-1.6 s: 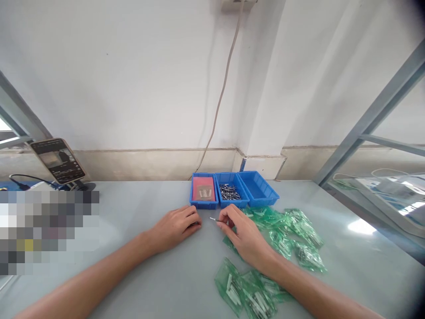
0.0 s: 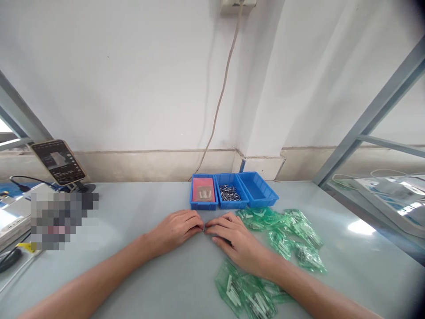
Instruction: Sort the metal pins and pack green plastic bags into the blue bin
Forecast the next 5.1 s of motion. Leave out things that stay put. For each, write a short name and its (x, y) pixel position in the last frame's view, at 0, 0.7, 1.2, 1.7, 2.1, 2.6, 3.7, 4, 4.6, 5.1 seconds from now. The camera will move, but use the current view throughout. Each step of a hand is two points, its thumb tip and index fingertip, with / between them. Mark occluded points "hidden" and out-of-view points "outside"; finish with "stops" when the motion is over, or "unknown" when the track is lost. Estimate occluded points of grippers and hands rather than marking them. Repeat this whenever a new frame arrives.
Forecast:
small metal pin: (205, 229) (203, 227) (205, 228) (208, 224) (209, 227) (209, 225) (205, 225) (207, 229) (206, 231) (215, 220)
left hand: (201, 229)/(202, 230) (200, 227)/(197, 226) (200, 229)/(200, 229) (200, 229)/(201, 229) (200, 228)/(207, 229) (200, 228)/(203, 222) (201, 227)/(201, 221) (202, 228)/(200, 229) (204, 232)/(200, 229) (203, 233)/(193, 230)
right hand: (214, 236)/(203, 236) (214, 237)/(203, 235) (214, 235)/(205, 234) (218, 227)/(211, 227) (218, 228)/(210, 227) (218, 227)/(217, 232) (215, 229)/(213, 229) (215, 228)/(215, 231) (217, 228)/(216, 234) (223, 221)/(222, 225)

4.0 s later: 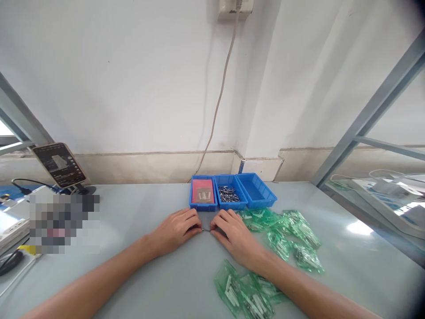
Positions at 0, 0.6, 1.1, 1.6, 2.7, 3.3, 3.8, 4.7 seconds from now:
small metal pin: (206, 230) (206, 232) (214, 222) (215, 215) (232, 198) (233, 204) (203, 232) (210, 223)
left hand: (201, 229)/(199, 230) (203, 233)/(199, 230) (203, 234)/(193, 231) (203, 237)/(195, 231) (200, 232)/(195, 229) (199, 232)/(190, 230) (199, 232)/(197, 230) (198, 229)/(197, 224)
right hand: (214, 229)/(214, 233) (216, 230)/(215, 236) (222, 223)/(221, 226) (222, 215)/(216, 219) (235, 198)/(234, 213) (235, 198)/(232, 207) (212, 242)/(205, 241) (216, 231)/(212, 236)

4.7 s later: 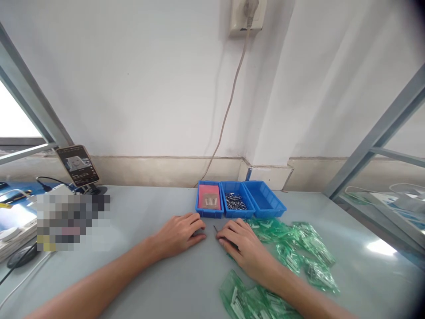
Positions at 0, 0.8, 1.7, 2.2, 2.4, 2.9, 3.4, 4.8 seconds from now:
small metal pin: (216, 229) (220, 235) (224, 226) (225, 220) (223, 219) (226, 216) (226, 226) (224, 215)
left hand: (204, 235)/(202, 230) (204, 235)/(198, 232) (204, 234)/(202, 233) (201, 231)/(194, 228) (201, 231)/(194, 229) (201, 232)/(194, 232) (204, 233)/(196, 233) (204, 233)/(198, 232)
right hand: (222, 239)/(218, 243) (227, 233)/(220, 234) (232, 224)/(229, 231) (235, 219)/(225, 220) (231, 222)/(222, 218) (232, 218)/(227, 221) (227, 225)/(231, 230) (231, 219)/(226, 222)

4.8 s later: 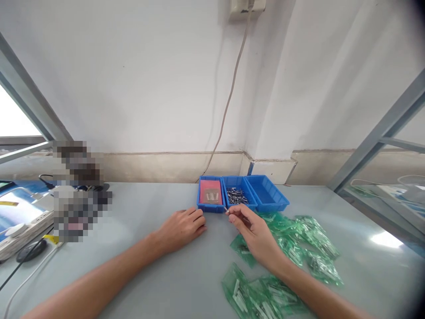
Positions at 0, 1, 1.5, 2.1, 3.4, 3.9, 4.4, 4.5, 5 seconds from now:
small metal pin: (226, 210) (229, 211) (228, 208) (229, 207) (237, 203) (228, 224) (211, 228) stops
right hand: (232, 214)/(227, 216) (233, 213)/(229, 215) (233, 213)/(229, 214) (231, 213)/(236, 223) (241, 205)/(240, 215) (227, 224)/(221, 227) (221, 244)/(209, 237) (221, 245)/(209, 237) (220, 237)/(212, 233)

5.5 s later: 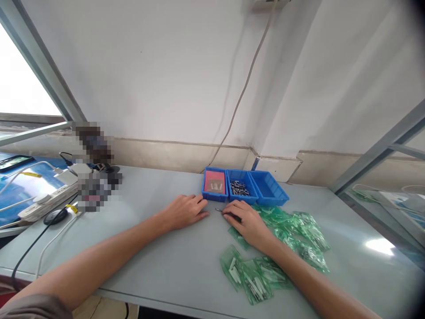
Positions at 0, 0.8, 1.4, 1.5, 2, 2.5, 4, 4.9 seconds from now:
small metal pin: (219, 211) (220, 209) (219, 217) (219, 218) (224, 207) (231, 207) (240, 196) (248, 191)
left hand: (208, 214)/(201, 209) (211, 218)/(206, 214) (208, 214)/(210, 212) (208, 213)/(210, 211) (208, 213)/(207, 210) (208, 213)/(204, 211) (208, 213)/(206, 212) (207, 212)/(202, 210)
right hand: (226, 214)/(222, 216) (225, 213)/(222, 217) (228, 214)/(225, 218) (230, 214)/(226, 219) (236, 207)/(224, 207) (234, 207)/(235, 209) (239, 197)/(240, 202) (251, 190)/(250, 207)

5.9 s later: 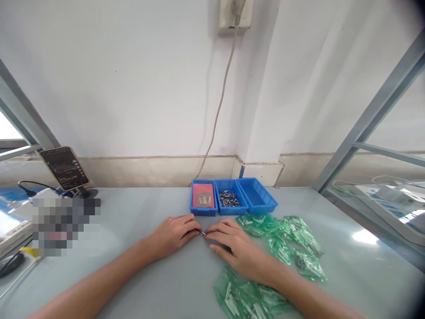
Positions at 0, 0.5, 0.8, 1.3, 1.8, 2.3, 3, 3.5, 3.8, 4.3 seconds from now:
small metal pin: (205, 234) (208, 227) (204, 228) (206, 231) (209, 226) stops
small metal pin: hidden hidden hidden hidden (186, 234) (190, 229) (192, 229) (195, 227) stops
small metal pin: hidden hidden hidden hidden hidden hidden hidden hidden (177, 245) (194, 243)
left hand: (197, 232)/(200, 232) (196, 230)/(196, 229) (197, 231)/(193, 231) (196, 231)/(199, 232) (196, 242)/(193, 231) (189, 231)/(183, 233) (198, 233)/(196, 229) (195, 235)/(194, 226) (178, 255)/(178, 240) (194, 242)/(193, 242)
right hand: (213, 246)/(202, 241) (214, 241)/(208, 241) (214, 242)/(204, 237) (214, 244)/(205, 241) (217, 233)/(213, 235) (219, 231)/(217, 235) (214, 241)/(207, 238) (218, 235)/(214, 233) stops

